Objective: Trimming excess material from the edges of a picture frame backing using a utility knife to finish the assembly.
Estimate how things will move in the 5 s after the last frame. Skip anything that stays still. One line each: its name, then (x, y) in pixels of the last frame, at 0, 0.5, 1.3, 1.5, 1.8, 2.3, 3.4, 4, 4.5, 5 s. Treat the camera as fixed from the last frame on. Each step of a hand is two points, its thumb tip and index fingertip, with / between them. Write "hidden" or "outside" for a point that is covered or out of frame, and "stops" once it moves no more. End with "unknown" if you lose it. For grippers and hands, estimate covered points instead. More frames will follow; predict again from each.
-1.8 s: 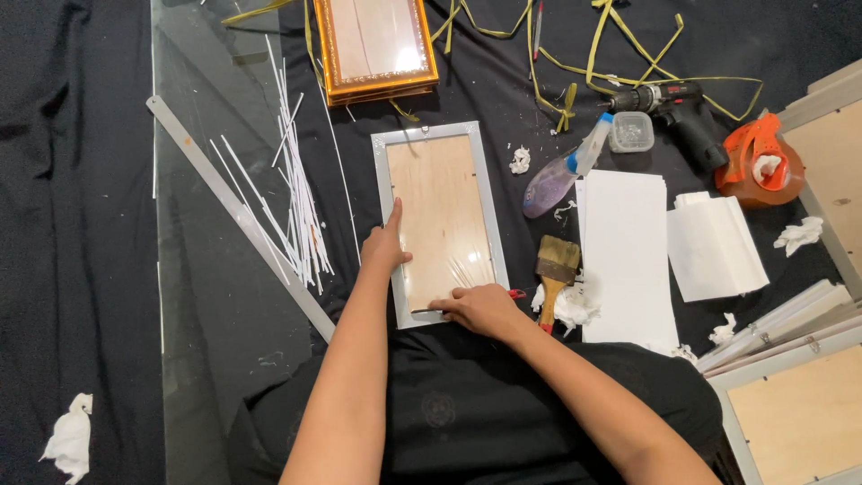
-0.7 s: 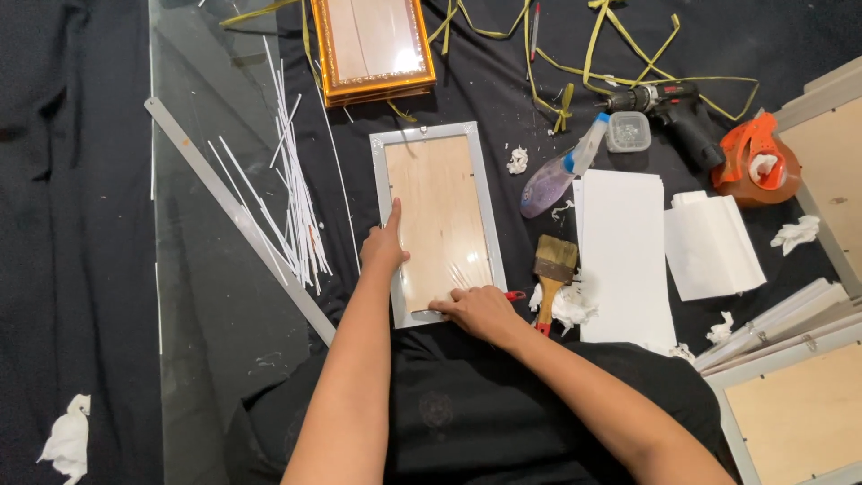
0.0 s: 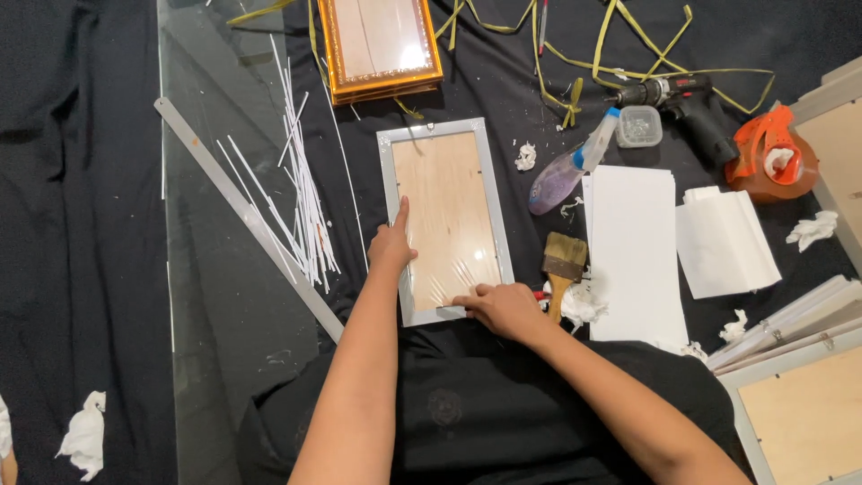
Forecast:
red utility knife: (493, 300) (480, 301) (495, 297) (512, 295) (533, 292) (521, 292) (552, 287) (544, 290) (558, 292) (479, 233)
right hand: (471, 312)/(458, 302) (453, 313)/(442, 303) (475, 309)/(464, 303) (492, 307)/(480, 301) (509, 306)/(493, 297) (499, 305)/(486, 298) (527, 301)/(514, 296) (519, 304)/(506, 297) (531, 302)/(514, 291) (475, 243)/(469, 215)

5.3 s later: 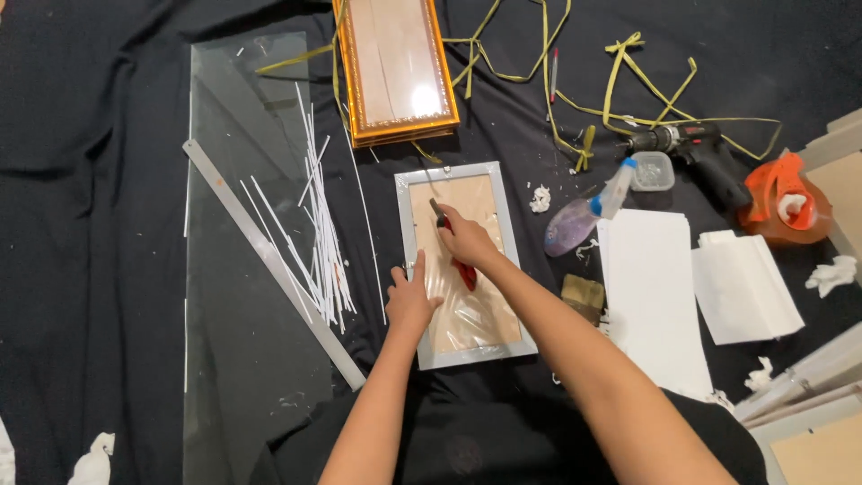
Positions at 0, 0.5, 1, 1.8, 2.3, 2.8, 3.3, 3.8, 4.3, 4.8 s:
red utility knife: (451, 242) (429, 230) (426, 230) (426, 232) (429, 228) (431, 229) (432, 245) (434, 258) (432, 257) (437, 284)
left hand: (440, 298)/(419, 254) (445, 305)/(423, 277) (447, 304)/(422, 290) (449, 295)/(416, 277) (446, 302)/(424, 283) (450, 304)/(428, 282) (445, 303)/(422, 275) (440, 300)/(409, 252) stops
right hand: (438, 232)/(440, 208) (420, 214)/(422, 193) (416, 214)/(418, 192) (417, 217)/(418, 195) (418, 212)/(419, 191) (421, 213)/(423, 191) (423, 233)/(425, 211) (422, 246)/(422, 225) (421, 243)/(421, 222) (424, 269)/(424, 247)

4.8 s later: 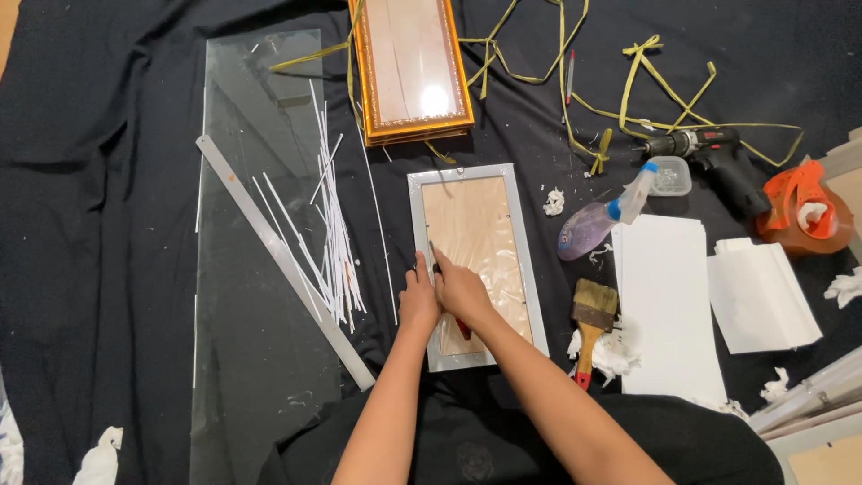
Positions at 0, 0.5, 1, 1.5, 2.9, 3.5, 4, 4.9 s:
red utility knife: (448, 290) (448, 282) (446, 291) (456, 320) (445, 278) (449, 320) (458, 362) (459, 375)
left hand: (434, 308)/(418, 255) (440, 306)/(421, 253) (423, 277)/(415, 237) stops
right hand: (437, 275)/(436, 253) (436, 269)/(436, 246) (435, 278)/(436, 254) (444, 303)/(443, 279) (436, 262)/(438, 238) (439, 306)/(439, 281) (447, 347)/(445, 317) (448, 363)/(449, 326)

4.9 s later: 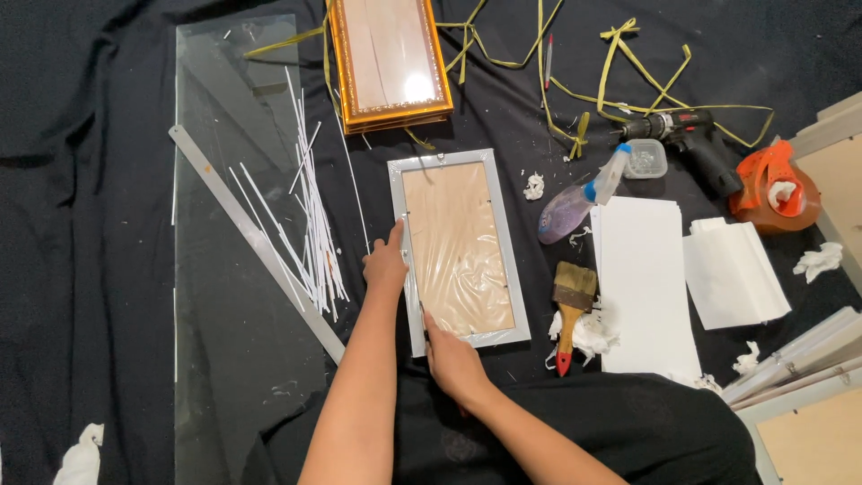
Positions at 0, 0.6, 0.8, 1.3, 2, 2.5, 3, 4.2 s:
red utility knife: (442, 358) (442, 367) (441, 356) (440, 358) (447, 375) (450, 391) (450, 393) (532, 288)
left hand: (399, 266)/(398, 220) (396, 264)/(398, 220) (395, 264)/(397, 220) (395, 264)/(398, 220) (394, 260)/(398, 222) (394, 260)/(398, 221) (392, 257)/(397, 221) (420, 265)/(420, 257)
right hand: (431, 347)/(430, 311) (435, 356)/(437, 323) (432, 343)/(433, 311) (427, 347)/(429, 313) (437, 363)/(438, 327) (436, 379)/(435, 347) (437, 378)/(436, 347) (519, 277)/(525, 284)

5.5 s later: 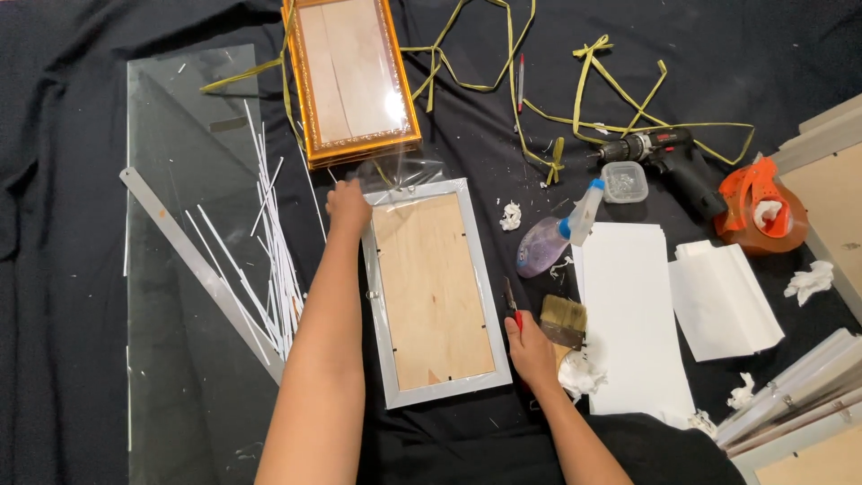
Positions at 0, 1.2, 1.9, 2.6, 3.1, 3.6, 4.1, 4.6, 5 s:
red utility knife: (519, 322) (519, 321) (529, 339) (508, 362) (485, 362) (475, 352) stops
left hand: (366, 206)/(357, 186) (387, 205)/(383, 187) (411, 333)/(363, 300) stops
right hand: (508, 316)/(512, 327) (509, 316)/(514, 326) (532, 318)/(522, 347) (496, 372)/(500, 344) (469, 366)/(480, 353) (463, 358)/(472, 346) stops

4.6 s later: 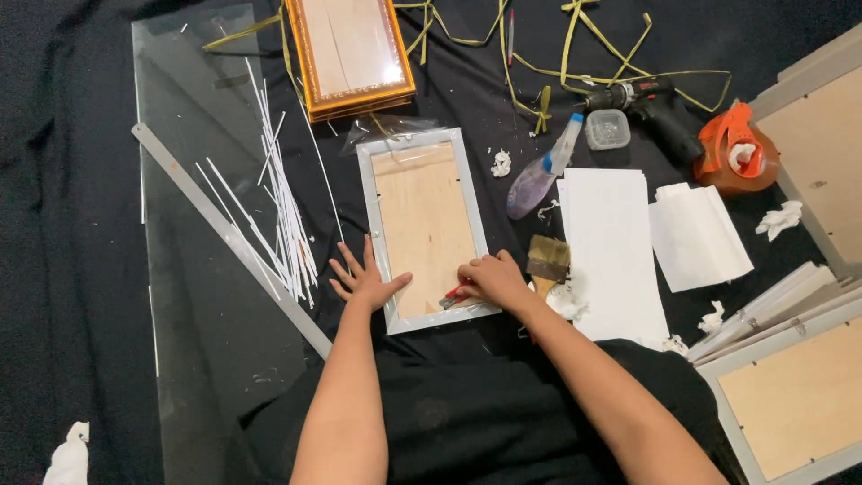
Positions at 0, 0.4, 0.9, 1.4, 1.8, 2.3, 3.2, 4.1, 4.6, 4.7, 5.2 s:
red utility knife: (469, 287) (466, 287) (473, 300) (472, 298) (475, 305) (474, 314) (479, 298) (473, 297) (483, 292) stops
right hand: (460, 293)/(467, 284) (457, 295)/(462, 283) (462, 305)/(464, 297) (470, 301)/(465, 296) (480, 306)/(469, 300) (475, 319)/(463, 311) (468, 303)/(482, 278) (462, 292)/(481, 273) (475, 288)/(484, 276) stops

